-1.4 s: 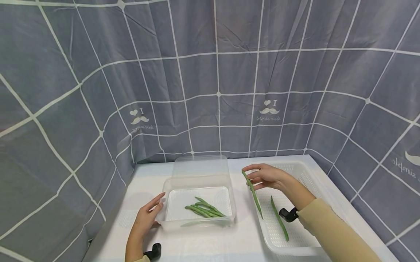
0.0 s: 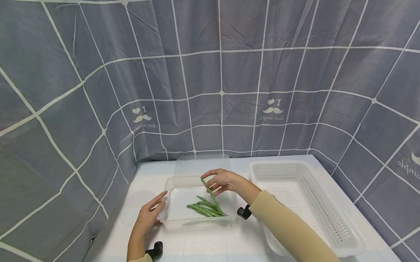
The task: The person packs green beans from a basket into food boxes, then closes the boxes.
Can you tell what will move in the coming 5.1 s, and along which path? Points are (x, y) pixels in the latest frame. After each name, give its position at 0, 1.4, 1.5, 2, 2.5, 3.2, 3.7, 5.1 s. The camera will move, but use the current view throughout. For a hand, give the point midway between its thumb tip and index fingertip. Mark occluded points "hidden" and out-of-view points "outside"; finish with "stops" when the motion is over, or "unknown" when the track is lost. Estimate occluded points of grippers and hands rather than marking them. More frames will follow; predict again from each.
green bean: (213, 196) (210, 207) stops
green bean: (283, 219) (283, 219) (283, 219) (283, 219) (283, 219) (283, 219) (283, 219) (279, 231)
right hand: (201, 183) (198, 199) (199, 196) (205, 183) (232, 171) (276, 187) (281, 203) (264, 212)

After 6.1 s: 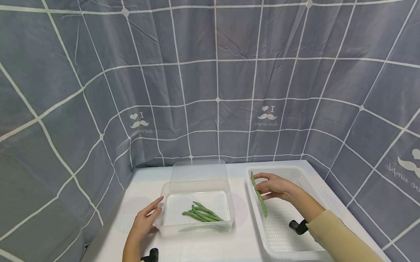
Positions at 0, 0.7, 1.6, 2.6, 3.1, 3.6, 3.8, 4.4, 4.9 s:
green bean: (259, 195) (217, 186) (206, 206) (208, 210) stops
left hand: (159, 203) (159, 203) (159, 203) (159, 201) (142, 171) (151, 160) (154, 161) (164, 168) (167, 166)
right hand: (251, 185) (210, 174) (199, 202) (200, 208) (215, 164) (223, 160) (224, 162) stops

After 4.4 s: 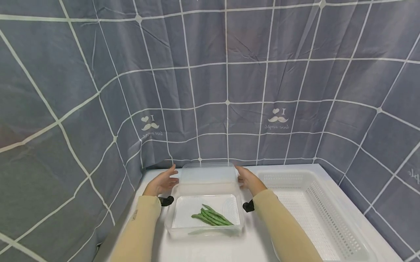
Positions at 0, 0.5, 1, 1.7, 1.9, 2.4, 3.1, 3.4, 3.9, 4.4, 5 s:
translucent plastic lid: (208, 175) (209, 172) (207, 155) (206, 166) (207, 170) (206, 172) (207, 179) (206, 190) (205, 196) stops
left hand: (174, 170) (176, 168) (171, 153) (168, 166) (167, 170) (163, 173) (176, 185) (175, 194) (175, 200) stops
right hand: (235, 169) (236, 166) (237, 155) (241, 165) (243, 168) (247, 165) (234, 179) (233, 192) (231, 198) stops

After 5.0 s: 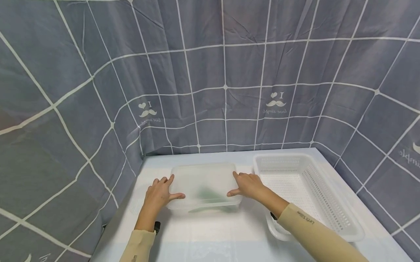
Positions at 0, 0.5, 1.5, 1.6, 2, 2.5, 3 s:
left hand: (176, 187) (176, 161) (184, 164) (185, 164) (183, 164) (188, 184) (188, 185)
right hand: (229, 185) (220, 155) (214, 161) (214, 161) (213, 162) (214, 184) (213, 188)

